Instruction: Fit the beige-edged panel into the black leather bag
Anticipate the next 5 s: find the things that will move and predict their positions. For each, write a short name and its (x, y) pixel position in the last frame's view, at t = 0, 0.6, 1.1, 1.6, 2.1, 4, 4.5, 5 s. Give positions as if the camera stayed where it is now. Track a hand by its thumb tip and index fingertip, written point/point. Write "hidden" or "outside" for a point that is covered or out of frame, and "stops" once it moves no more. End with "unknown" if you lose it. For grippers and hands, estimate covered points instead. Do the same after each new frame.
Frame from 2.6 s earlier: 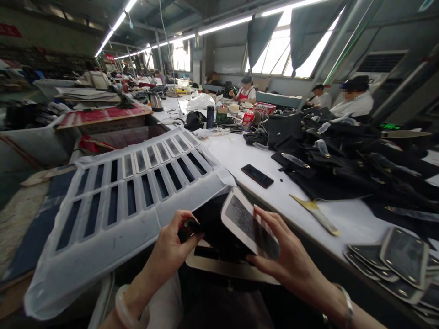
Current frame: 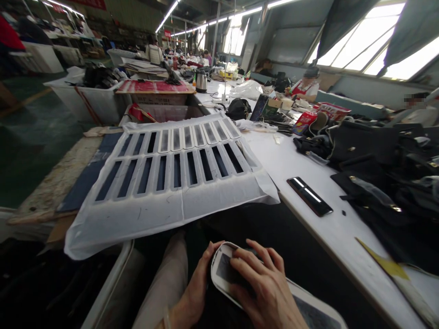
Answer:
beige-edged dark panel: (273, 292) (279, 304) (285, 308) (284, 310) (286, 311) (277, 297) (295, 309) (265, 297)
black leather bag: (225, 311) (221, 317) (225, 323) (226, 323) (232, 322) outside outside outside
left hand: (211, 244)/(226, 245) (211, 248)/(226, 245) (212, 252)/(224, 244) (216, 253)/(224, 247) (227, 259)/(226, 252) outside outside outside
right hand: (236, 286)/(227, 272) (233, 286)/(219, 269) (233, 288)/(223, 279) (233, 287)/(223, 278) (231, 289)/(223, 273) (318, 303)/(294, 295) unknown

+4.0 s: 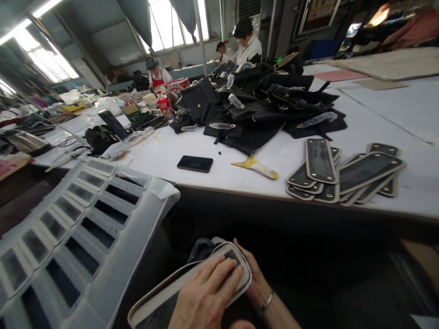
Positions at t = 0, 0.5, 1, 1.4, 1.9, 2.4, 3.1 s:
beige-edged dark panel: (192, 292) (191, 298) (191, 302) (187, 307) (189, 302) (187, 308) (183, 309)
black leather bag: (230, 309) (231, 309) (236, 310) (235, 312) (238, 307) (231, 321) (236, 328)
left hand: outside/(244, 270) (262, 323)/(246, 267) outside/(244, 266) (267, 326)/(244, 265) (267, 325)/(241, 259) outside/(242, 260) (220, 280)/(238, 270)

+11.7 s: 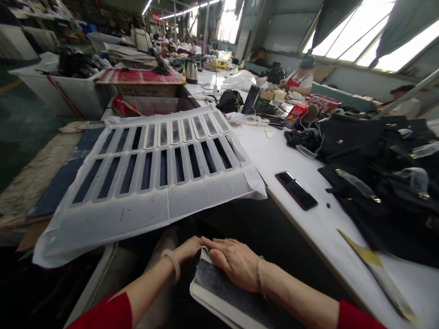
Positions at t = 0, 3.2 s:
beige-edged dark panel: (237, 297) (246, 299)
black leather bag: (206, 315) outside
left hand: (216, 238)/(213, 246) outside

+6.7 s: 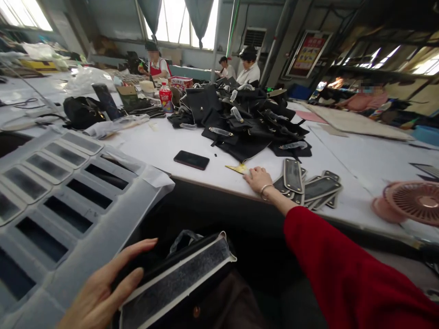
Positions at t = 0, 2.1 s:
beige-edged dark panel: (178, 281) (200, 271)
black leather bag: (199, 303) (216, 282)
yellow flat scraper tool: (244, 171) (234, 229)
left hand: (138, 268)/(149, 246) (229, 264)/(241, 265)
right hand: (244, 174)/(246, 169) (234, 244)/(234, 247)

